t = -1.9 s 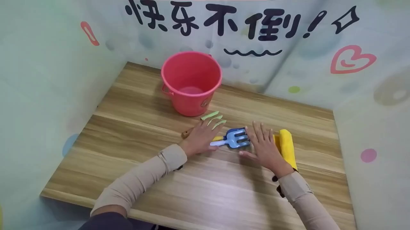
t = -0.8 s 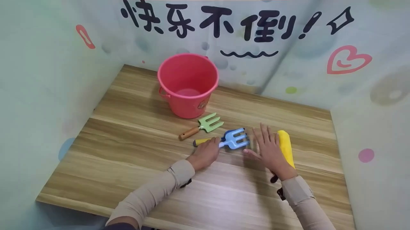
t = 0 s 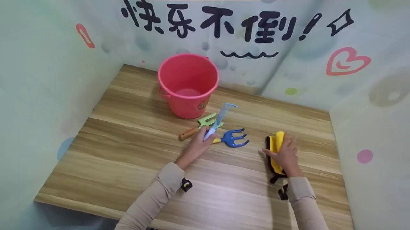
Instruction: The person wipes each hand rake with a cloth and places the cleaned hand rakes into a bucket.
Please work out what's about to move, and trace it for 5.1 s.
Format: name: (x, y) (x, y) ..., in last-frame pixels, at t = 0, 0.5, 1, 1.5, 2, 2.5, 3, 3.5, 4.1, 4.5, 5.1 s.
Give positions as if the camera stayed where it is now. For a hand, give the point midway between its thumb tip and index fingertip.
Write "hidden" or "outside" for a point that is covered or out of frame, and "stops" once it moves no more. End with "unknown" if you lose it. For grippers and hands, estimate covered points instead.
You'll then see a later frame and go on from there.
light blue hand rake: (217, 123) (215, 136) (215, 137) (220, 137) (225, 141) (226, 137) (226, 140) (226, 145) (225, 141) stops
yellow cloth with black trim: (277, 154) (277, 153) (276, 152) (274, 151) (250, 154) (240, 158) (243, 158) (246, 152) (259, 146) (234, 158) (237, 161)
left hand: (214, 129) (215, 141) (215, 142) (220, 142) (224, 147) (226, 144) (226, 146) (225, 149) stops
right hand: (275, 136) (272, 139) (280, 142) (270, 135) (251, 138) (236, 137) (240, 138) (246, 136) (260, 131) (232, 138) (237, 139)

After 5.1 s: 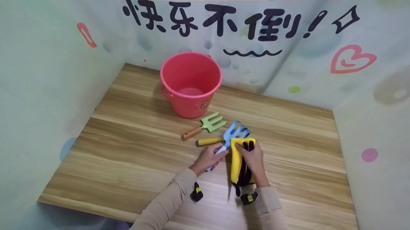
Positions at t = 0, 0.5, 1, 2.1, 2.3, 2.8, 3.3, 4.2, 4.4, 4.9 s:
yellow cloth with black trim: (242, 161) (248, 153) (262, 142) (242, 152) (247, 149) (249, 147) (263, 141) (242, 152) (242, 151) (250, 146)
right hand: (240, 138) (250, 134) (265, 126) (240, 134) (245, 131) (244, 129) (265, 124) (237, 135) (240, 133) (245, 130)

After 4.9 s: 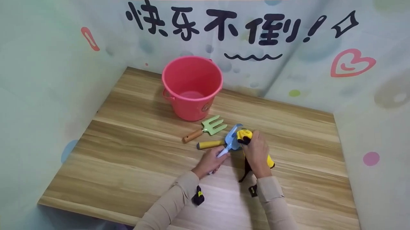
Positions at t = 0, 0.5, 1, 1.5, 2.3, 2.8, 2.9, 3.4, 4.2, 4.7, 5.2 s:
yellow cloth with black trim: (251, 149) (254, 148) (254, 147) (247, 150) (248, 147) (259, 141) (260, 144) (248, 153) (246, 148) (256, 139) (257, 156)
right hand: (246, 133) (247, 133) (253, 130) (239, 137) (244, 129) (259, 127) (257, 130) (240, 140) (243, 130) (257, 127) (261, 138)

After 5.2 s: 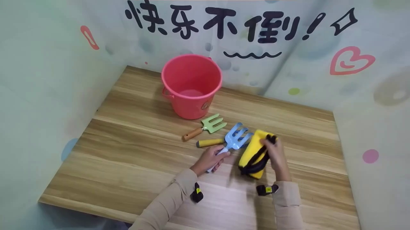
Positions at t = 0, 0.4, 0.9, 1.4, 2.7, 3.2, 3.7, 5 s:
yellow cloth with black trim: (257, 154) (239, 165) (240, 163) (249, 156) (240, 163) (241, 162) (249, 154) (243, 159)
right hand: (261, 136) (238, 145) (245, 144) (260, 142) (242, 145) (244, 145) (256, 141) (249, 140)

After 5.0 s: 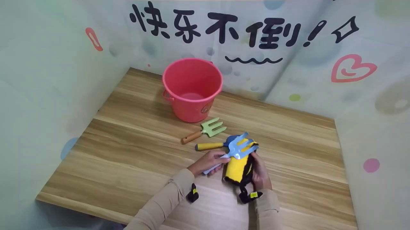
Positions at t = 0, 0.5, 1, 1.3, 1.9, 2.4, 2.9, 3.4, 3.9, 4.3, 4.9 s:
yellow cloth with black trim: (241, 164) (240, 166) (243, 163) (246, 161) (253, 158) (258, 154) (244, 160) (241, 164) (252, 157) (258, 151) (267, 145)
right hand: (248, 144) (244, 146) (251, 146) (255, 145) (263, 147) (268, 143) (249, 143) (243, 146) (252, 137) (254, 133) (263, 126)

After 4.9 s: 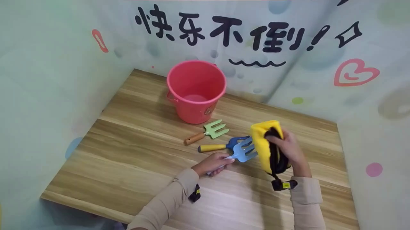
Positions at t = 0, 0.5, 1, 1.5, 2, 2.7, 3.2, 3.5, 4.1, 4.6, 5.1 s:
yellow cloth with black trim: (270, 148) (260, 158) (256, 160) (252, 162) (262, 153) (265, 143) (243, 159) (243, 158) (256, 148) (257, 146) (270, 138)
right hand: (266, 128) (262, 142) unknown

